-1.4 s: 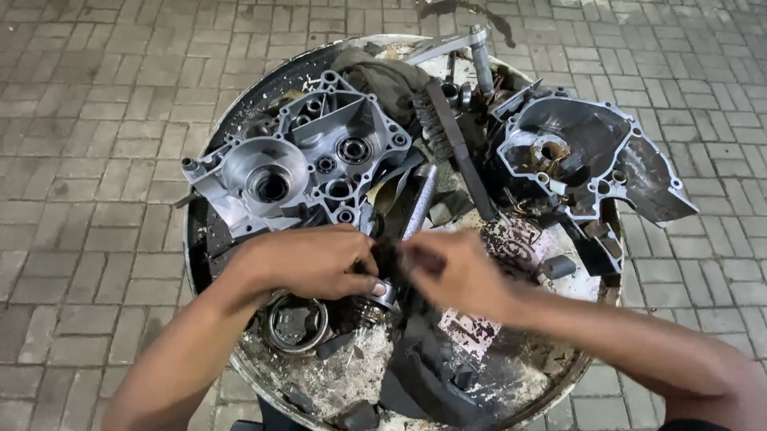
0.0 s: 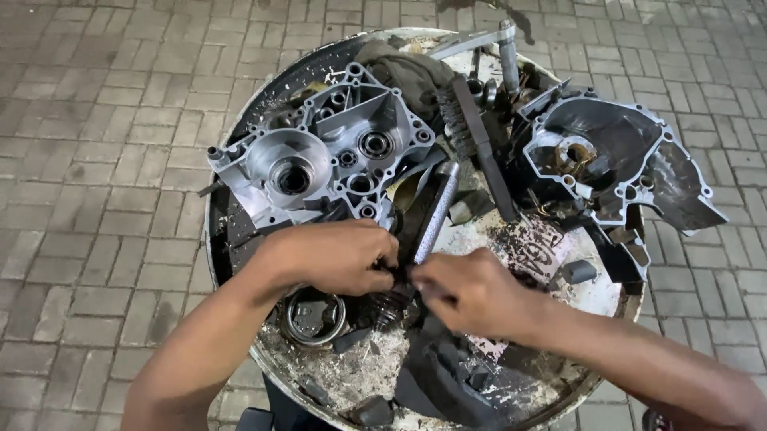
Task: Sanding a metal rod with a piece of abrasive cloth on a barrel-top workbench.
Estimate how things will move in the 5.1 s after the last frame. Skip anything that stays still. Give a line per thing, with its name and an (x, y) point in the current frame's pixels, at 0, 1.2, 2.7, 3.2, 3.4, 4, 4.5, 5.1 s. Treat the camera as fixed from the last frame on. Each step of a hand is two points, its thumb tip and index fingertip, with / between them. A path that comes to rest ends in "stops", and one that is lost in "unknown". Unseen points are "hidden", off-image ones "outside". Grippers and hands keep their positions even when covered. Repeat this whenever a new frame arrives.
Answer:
maroon abrasive cloth: (425, 286) (419, 286) (435, 262) (444, 234) (443, 240) (444, 239) (424, 282) (430, 270)
left hand: (380, 287)/(374, 291) (381, 282)/(359, 296) (391, 281)/(386, 284) (386, 285)/(385, 284) (388, 290)/(385, 293) (386, 287)/(381, 291) (384, 282)/(377, 287) (386, 290)/(381, 292)
right hand: (424, 284)/(419, 284) (422, 291)/(415, 291) (428, 267)/(421, 267) (439, 240)/(437, 233) (431, 245)/(429, 237) (434, 242)/(431, 237) (420, 284)/(416, 284) (426, 274)/(414, 273)

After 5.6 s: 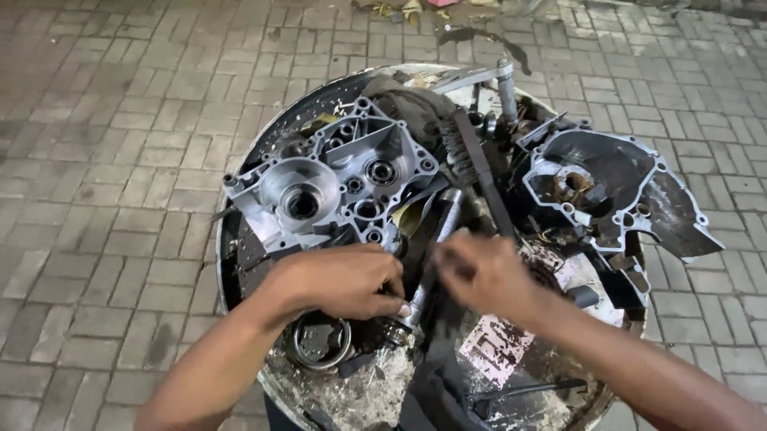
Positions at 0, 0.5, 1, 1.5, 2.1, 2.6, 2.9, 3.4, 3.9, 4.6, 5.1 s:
maroon abrasive cloth: (451, 260) (438, 294) (451, 247) (430, 307) (444, 282) (455, 282) (455, 282) (455, 282) (466, 268) (448, 258) (439, 288)
thin metal pick tool: (529, 389) (529, 389) (529, 389) (529, 389) (529, 389) (529, 389) (504, 385) (509, 323) (513, 338) stops
left hand: (393, 312)/(387, 319) (390, 306)/(385, 314) (391, 311)/(382, 312) (390, 309)/(379, 315) (401, 309)/(394, 308) (402, 309)/(397, 301) (405, 312)/(396, 303) (397, 301)/(397, 305) (394, 302)/(398, 304) (399, 308)/(397, 307) (396, 312)/(383, 313)
right hand: (438, 261)/(439, 254) (432, 291)/(425, 294) (438, 247)/(432, 245) (424, 309)/(418, 309) (435, 283)/(421, 276) (467, 379)/(483, 363) (517, 400)/(532, 376) (504, 337)/(489, 332) (454, 290)/(456, 260) (438, 259)/(436, 253) (427, 301)/(428, 299)

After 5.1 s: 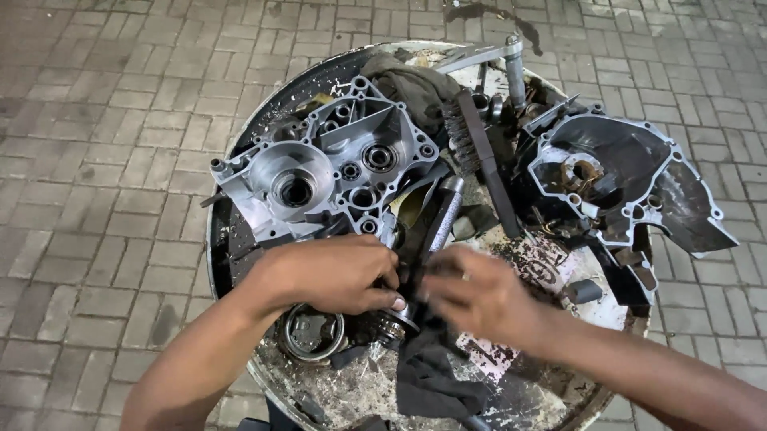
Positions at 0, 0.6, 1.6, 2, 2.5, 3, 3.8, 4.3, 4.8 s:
maroon abrasive cloth: (437, 281) (434, 289) (446, 265) (459, 233) (437, 284) (451, 255) (443, 257) (460, 232) (455, 252)
left hand: (391, 307)/(378, 307) (392, 303)/(391, 301) (393, 303)/(392, 303) (393, 296)/(392, 296) (388, 307)/(382, 310) (391, 301)/(380, 298) (388, 301)/(387, 305) (421, 345)/(376, 311) (423, 341)/(379, 322)
right hand: (425, 295)/(425, 293) (420, 293)/(417, 292) (427, 266)/(434, 268) (442, 231)/(447, 229) (420, 290)/(418, 281) (431, 267)/(438, 257) (431, 264)/(437, 264) (447, 243)/(445, 227) (440, 254)/(429, 249)

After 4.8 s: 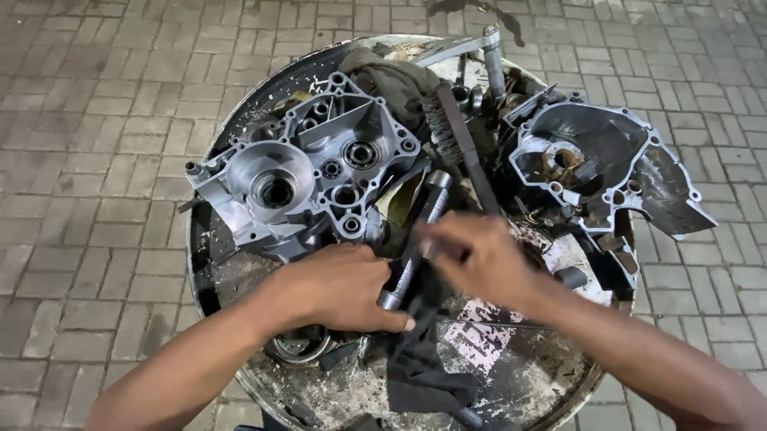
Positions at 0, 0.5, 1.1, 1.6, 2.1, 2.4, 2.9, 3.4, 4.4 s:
maroon abrasive cloth: (441, 245) (429, 263) (416, 286) (444, 230) (419, 291) (423, 296) (449, 232) (432, 271) (433, 235)
left hand: (411, 337)/(367, 320) (405, 338)/(364, 317) (399, 329)/(353, 317) (397, 330)/(354, 318) (401, 329)/(359, 320) (398, 333)/(357, 323) (405, 337)/(370, 313) (398, 317)/(367, 297) (393, 303)/(372, 295)
right hand: (426, 248)/(414, 244) (416, 266)/(416, 267) (410, 284)/(407, 293) (427, 233)/(428, 238) (404, 287)/(401, 293) (406, 296)/(408, 301) (437, 234)/(433, 231) (418, 271)/(414, 273) (438, 269)/(411, 249)

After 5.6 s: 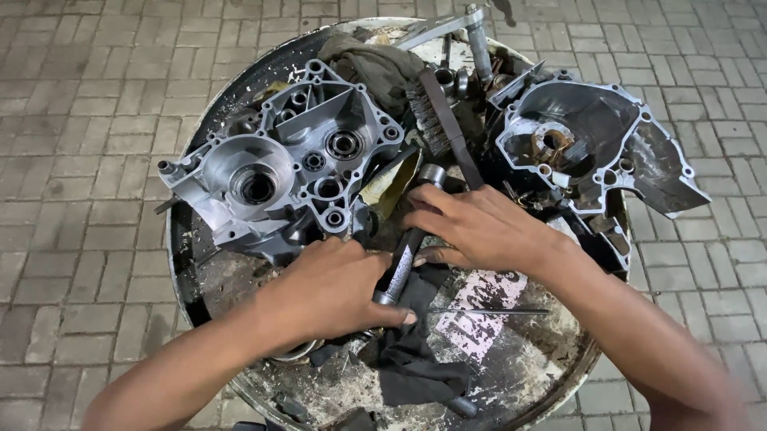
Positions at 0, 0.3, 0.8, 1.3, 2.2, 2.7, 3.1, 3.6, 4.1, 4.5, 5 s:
maroon abrasive cloth: (425, 221) (430, 222) (441, 190) (413, 224) (413, 227) (419, 249) (407, 261) (411, 250) (433, 207) (405, 254) (408, 251)
left hand: (408, 324)/(380, 274) (402, 321)/(376, 284) (400, 319)/(364, 291) (400, 325)/(365, 295) (391, 324)/(360, 296) (391, 319)/(365, 286) (382, 323)/(360, 293) (382, 325)/(362, 295) (393, 319)/(363, 291) (384, 314)/(361, 286) (383, 316)/(365, 287)
right hand: (419, 264)/(426, 230) (416, 262)/(426, 222) (416, 212)/(424, 167) (420, 217)/(418, 214) (434, 254)/(428, 244) (429, 266)/(415, 229) (409, 297)/(404, 284) (422, 267)/(416, 271) (446, 225)/(436, 217) (421, 275)/(410, 274) (422, 263)/(400, 261)

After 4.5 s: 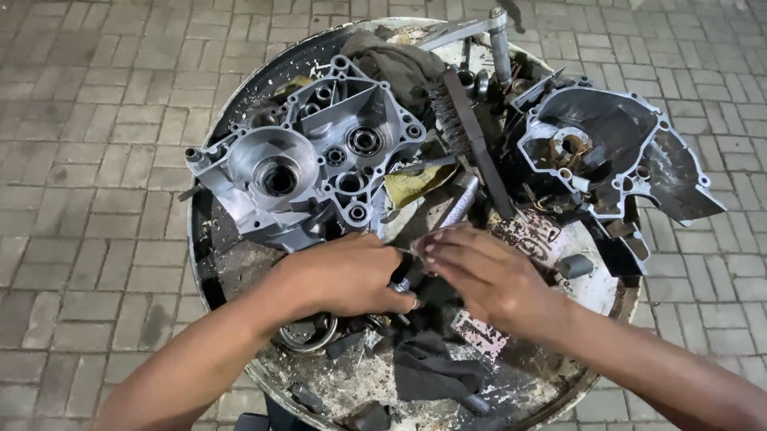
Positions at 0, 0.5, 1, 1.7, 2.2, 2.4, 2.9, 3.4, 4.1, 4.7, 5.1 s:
maroon abrasive cloth: (428, 250) (431, 248) (445, 224) (456, 204) (454, 208) (425, 252) (425, 258) (445, 221) (428, 248) (425, 237) (425, 257)
left hand: (404, 309)/(379, 281) (404, 310)/(383, 282) (410, 311)/(386, 287) (407, 301)/(385, 279) (407, 302)/(385, 275) (402, 308)/(383, 281) (410, 315)/(385, 285) (410, 313)/(388, 282) (406, 303)/(393, 243) (407, 310)/(398, 233) (404, 314)/(403, 228)
right hand: (443, 272)/(431, 270) (446, 259)/(423, 256) (471, 260)/(458, 254) (476, 209)/(452, 210) (509, 244)/(449, 219) (453, 259)/(426, 264) (441, 262)/(425, 268) (455, 239)/(421, 230) (465, 259)/(438, 263) (446, 254)/(436, 252) (425, 295)/(412, 293)

